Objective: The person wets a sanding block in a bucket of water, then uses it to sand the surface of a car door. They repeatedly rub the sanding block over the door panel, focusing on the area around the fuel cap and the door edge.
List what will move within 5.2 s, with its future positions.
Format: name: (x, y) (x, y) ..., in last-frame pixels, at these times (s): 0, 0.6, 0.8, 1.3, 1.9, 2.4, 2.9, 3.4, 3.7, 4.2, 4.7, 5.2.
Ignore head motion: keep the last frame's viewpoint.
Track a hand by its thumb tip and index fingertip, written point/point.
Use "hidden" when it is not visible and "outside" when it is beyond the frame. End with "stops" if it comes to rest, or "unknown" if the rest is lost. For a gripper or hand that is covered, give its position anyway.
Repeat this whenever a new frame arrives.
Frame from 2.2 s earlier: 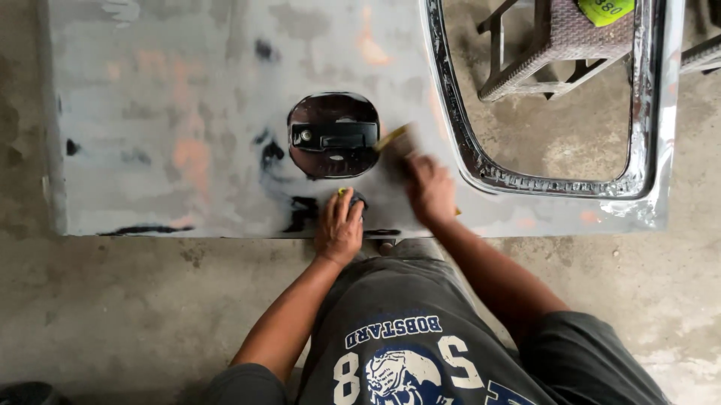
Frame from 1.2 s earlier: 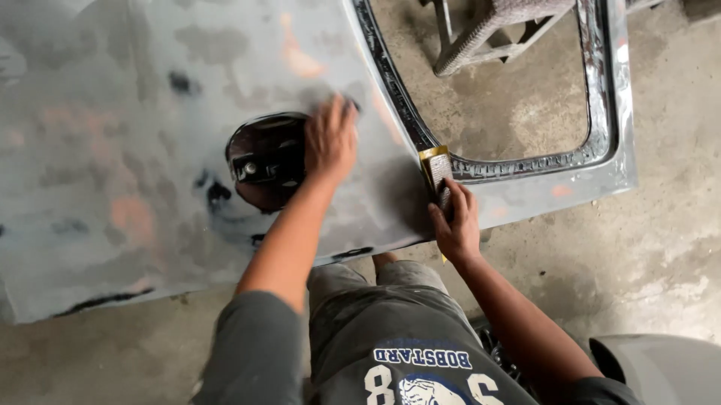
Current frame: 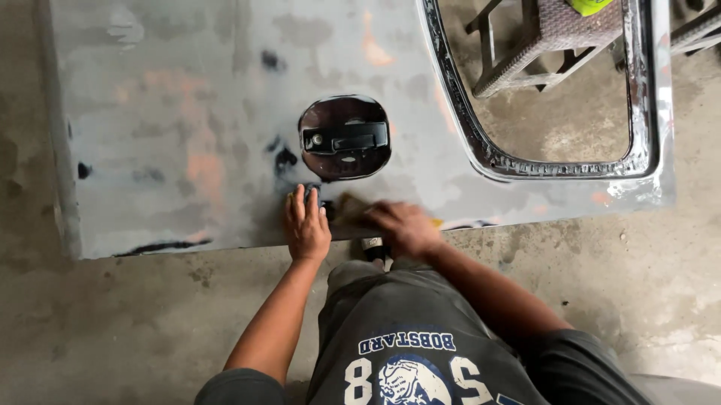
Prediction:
brown sanding block: (383, 219) (389, 223) (484, 209) (434, 223) (425, 227) (390, 234) (405, 198) (495, 186) (495, 175) (473, 157) (481, 161) (445, 131)
yellow sandpaper sheet: (389, 219) (394, 223) (481, 215) (435, 223) (429, 228) (393, 236) (407, 199) (493, 186) (493, 177) (471, 163) (478, 167) (445, 134)
small dark blue-gray rag: (310, 199) (312, 203) (313, 203) (311, 202) (313, 200) (313, 199) (321, 190) (399, 159) (411, 167) (429, 179) (389, 104) (316, 189)
left hand: (322, 208)/(311, 189) (325, 215)/(317, 194) (324, 214)/(317, 194) (324, 214)/(316, 193) (324, 211)/(317, 191) (323, 210)/(315, 189) (333, 203)/(324, 183) (407, 169)/(409, 150) (437, 170)/(447, 157) (435, 198)/(446, 182) (393, 121)/(398, 100) (326, 200)/(320, 181)
right hand: (384, 229)/(367, 206) (388, 236)/(378, 211) (466, 218)/(479, 193) (434, 232)/(427, 209) (422, 234)/(417, 216) (394, 244)/(384, 217) (405, 211)/(396, 187) (484, 205)/(491, 174) (484, 189)/(497, 161) (466, 173)/(475, 145) (468, 177)/(477, 149) (432, 151)/(438, 117)

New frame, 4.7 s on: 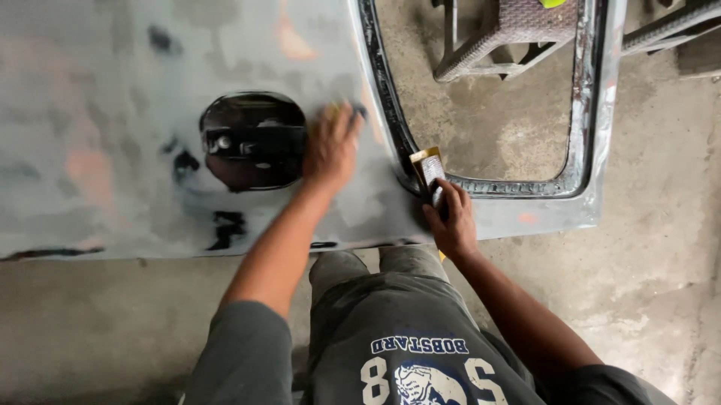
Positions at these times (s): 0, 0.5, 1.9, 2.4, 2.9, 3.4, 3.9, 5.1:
brown sanding block: (442, 196) (405, 160) (331, 255) (328, 258) (455, 246) (467, 240) (416, 245) (415, 246)
yellow sandpaper sheet: (438, 201) (406, 164) (337, 256) (332, 259) (451, 251) (465, 242) (419, 246) (415, 247)
small dark blue-gray rag: (348, 118) (258, 215) (258, 226) (254, 222) (263, 215) (306, 206) (315, 203) (315, 202)
left hand: (351, 138)/(358, 115) (269, 227)/(262, 207) (269, 241)/(264, 218) (266, 236)/(258, 215) (276, 229)/(268, 208) (317, 221)/(311, 199) (328, 218)/(320, 196) (326, 216)/(318, 195)
right hand: (427, 211)/(439, 182) (390, 180)/(399, 144) (337, 266)/(320, 245) (326, 274)/(313, 246) (443, 251)/(461, 230) (458, 248)/(469, 222) (408, 259)/(406, 233) (413, 255)/(417, 229)

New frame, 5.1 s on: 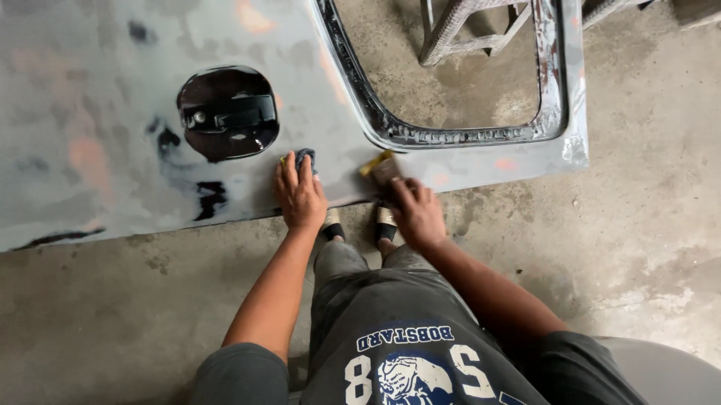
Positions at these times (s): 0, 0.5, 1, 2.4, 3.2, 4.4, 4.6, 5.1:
brown sanding block: (402, 194) (476, 180) (430, 195) (395, 140) (366, 136) (416, 127) (402, 141) (378, 108)
yellow sandpaper sheet: (402, 195) (473, 186) (429, 196) (396, 142) (368, 136) (408, 131) (395, 143) (379, 109)
small dark blue-gray rag: (302, 163) (315, 169) (307, 173) (304, 174) (315, 135) (374, 139) (313, 58) (304, 173)
left hand: (314, 176)/(304, 156) (327, 188)/(317, 161) (312, 193)/(306, 164) (312, 190)/(304, 161) (328, 154)/(322, 126) (367, 151)/(382, 130) (314, 70)/(321, 53) (311, 192)/(314, 165)
right hand: (403, 204)/(402, 176) (463, 188)/(486, 163) (426, 208)/(424, 182) (385, 156)/(387, 121) (367, 154)/(352, 121) (404, 137)/(420, 111) (394, 148)/(405, 121) (369, 127)/(369, 89)

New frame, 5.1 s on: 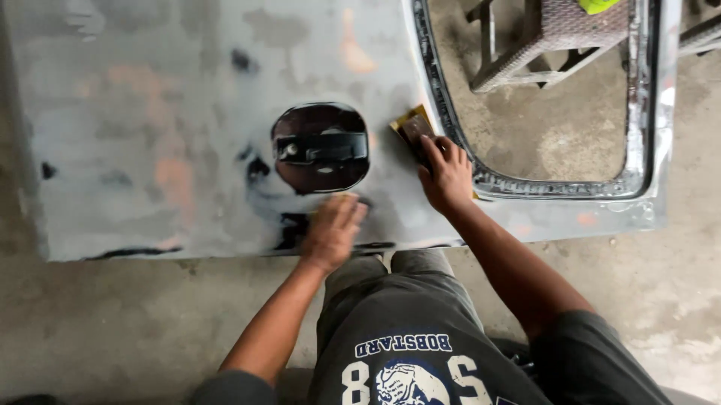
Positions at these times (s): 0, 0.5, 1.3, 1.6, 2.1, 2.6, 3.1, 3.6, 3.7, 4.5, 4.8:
brown sanding block: (433, 155) (450, 184) (378, 216) (444, 221) (387, 236) (405, 238) (526, 229) (538, 223) (529, 221) (443, 176) (433, 165)
yellow sandpaper sheet: (434, 156) (449, 195) (377, 230) (441, 236) (391, 253) (416, 254) (535, 245) (551, 239) (542, 236) (454, 167) (441, 145)
small dark blue-gray rag: (351, 209) (297, 217) (294, 219) (291, 219) (309, 222) (353, 218) (369, 213) (416, 217) (414, 219) (390, 122) (383, 96)
left hand: (355, 228)/(362, 203) (309, 233)/(301, 210) (304, 237)/(298, 212) (302, 236)/(294, 212) (318, 238)/(314, 214) (359, 236)/(357, 212) (376, 229)/(370, 206) (421, 237)/(421, 211) (419, 239)/(418, 213) (399, 140)/(393, 113) (397, 107)/(384, 85)
right hand: (421, 172)/(426, 137) (431, 206)/(432, 179) (370, 242)/(362, 216) (436, 243)/(438, 217) (387, 263)/(373, 239) (405, 264)/(399, 237) (524, 243)/(546, 221) (532, 241)/(549, 214) (531, 236)/(553, 212) (439, 177)/(452, 145) (430, 156)/(448, 125)

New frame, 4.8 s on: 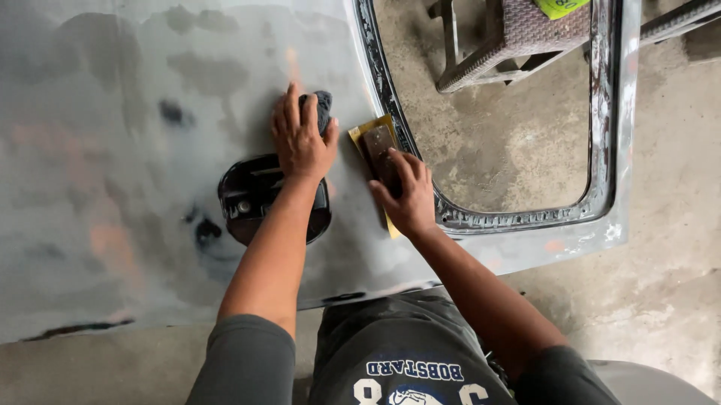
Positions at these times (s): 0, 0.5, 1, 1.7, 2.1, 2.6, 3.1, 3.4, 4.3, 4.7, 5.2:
brown sanding block: (390, 171) (387, 157) (389, 153) (367, 192) (364, 200) (369, 190) stops
yellow sandpaper sheet: (386, 175) (386, 157) (389, 153) (400, 156) (400, 156) (404, 141) (406, 107) (394, 46) (410, 104) (385, 27) (388, 26)
small dark blue-gray rag: (315, 111) (317, 94) (333, 113) (336, 111) (336, 107) (340, 106) (349, 96) (351, 93) (347, 88) stops
left hand: (334, 123)/(314, 97) (331, 90)/(310, 87) (343, 113)/(322, 81) (344, 113)/(334, 77) (346, 107)/(334, 76) (353, 108)/(338, 73) (369, 93)/(343, 58) (367, 95)/(343, 55) (359, 88)/(340, 53) stops
right hand: (375, 185)/(394, 150) (373, 172)/(393, 130) (378, 169)/(389, 132) (354, 204)/(364, 165) (353, 209)/(362, 174) (420, 141)/(418, 122) (400, 114)/(412, 90) (394, 65)/(391, 32) (409, 116)/(412, 90) (392, 55)/(380, 27) (396, 56)/(379, 22)

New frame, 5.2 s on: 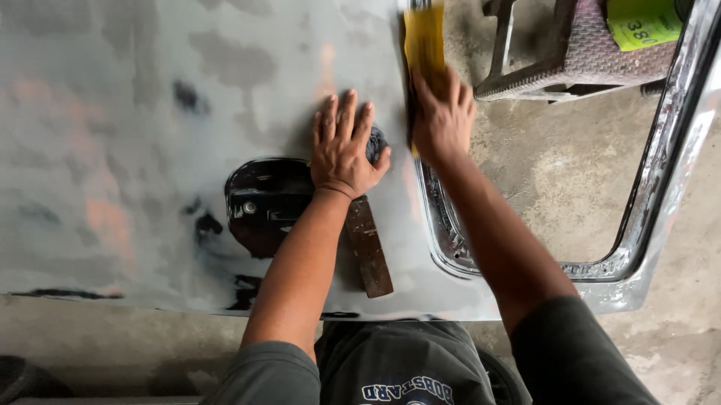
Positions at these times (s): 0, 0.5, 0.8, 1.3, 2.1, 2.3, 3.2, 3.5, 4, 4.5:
yellow sandpaper sheet: (427, 80) (432, 148) (423, 102) (434, 135) (427, 118) (420, 154) (436, 150) (444, 180) (442, 157) (438, 115)
left hand: (385, 148)/(370, 104) (383, 146)/(369, 104) (384, 147)/(371, 105) (376, 163)/(370, 118) (387, 162)/(381, 118) stops
right hand: (428, 112)/(418, 72) (428, 167)/(427, 137) (422, 121)/(425, 84) (427, 148)/(434, 120) (423, 146)/(420, 112) (421, 183)/(420, 152) (419, 143)/(453, 122) (428, 172)/(451, 164) (422, 140)/(452, 136) (418, 100)/(450, 102)

